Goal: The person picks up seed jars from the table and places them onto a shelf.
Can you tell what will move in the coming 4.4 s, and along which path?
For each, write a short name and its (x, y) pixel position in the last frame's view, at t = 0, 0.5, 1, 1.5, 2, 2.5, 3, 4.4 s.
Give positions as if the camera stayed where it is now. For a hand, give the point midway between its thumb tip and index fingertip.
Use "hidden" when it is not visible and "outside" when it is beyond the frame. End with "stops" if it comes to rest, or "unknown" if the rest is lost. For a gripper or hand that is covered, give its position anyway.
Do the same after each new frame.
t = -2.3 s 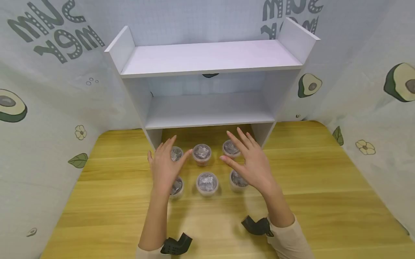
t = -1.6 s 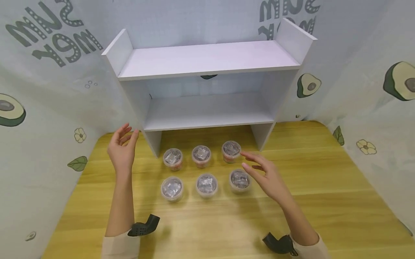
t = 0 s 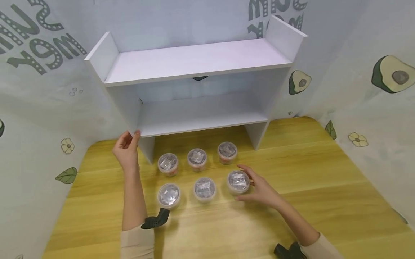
yellow-label seed jar with clear lid: (238, 183) (238, 182) (238, 176) (235, 163) (232, 141) (223, 125) (210, 112) (145, 48)
right hand: (244, 183) (243, 184) (244, 176) (242, 164) (237, 140) (231, 123) (217, 110) (147, 40)

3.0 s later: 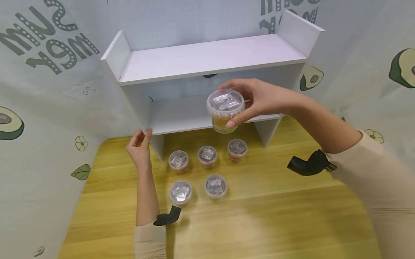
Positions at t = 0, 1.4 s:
yellow-label seed jar with clear lid: (226, 110) (161, 46)
right hand: (231, 108) (162, 38)

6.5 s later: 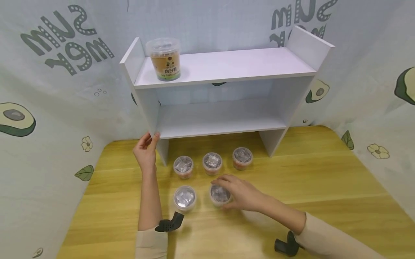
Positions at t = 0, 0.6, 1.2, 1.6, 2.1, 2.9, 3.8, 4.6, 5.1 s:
yellow-label seed jar with clear lid: (220, 194) (221, 195) (226, 191) (232, 187) (235, 175) (237, 159) (234, 139) (232, 108) (232, 86)
right hand: (224, 197) (224, 198) (229, 195) (234, 189) (237, 178) (237, 162) (235, 140) (233, 105) (235, 79)

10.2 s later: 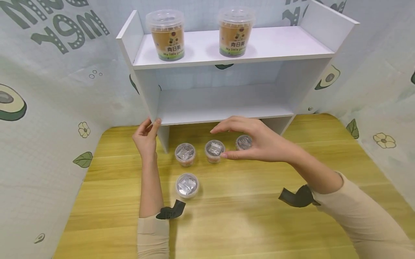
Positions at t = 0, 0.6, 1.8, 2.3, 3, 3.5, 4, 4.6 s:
right hand: (225, 147) (204, 165) (186, 199) (186, 203) (187, 196) (188, 192) stops

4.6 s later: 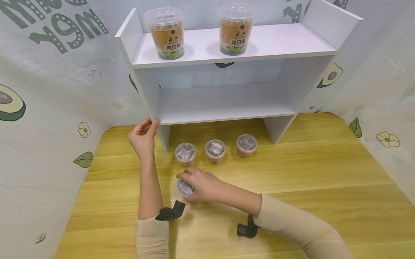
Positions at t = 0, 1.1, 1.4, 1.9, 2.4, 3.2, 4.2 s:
yellow-label seed jar with clear lid: (187, 188) (212, 175) (226, 167) (238, 160) (246, 155) (261, 131) (288, 84)
right hand: (188, 190) (211, 177) (225, 168) (238, 162) (246, 156) (264, 128) (297, 72)

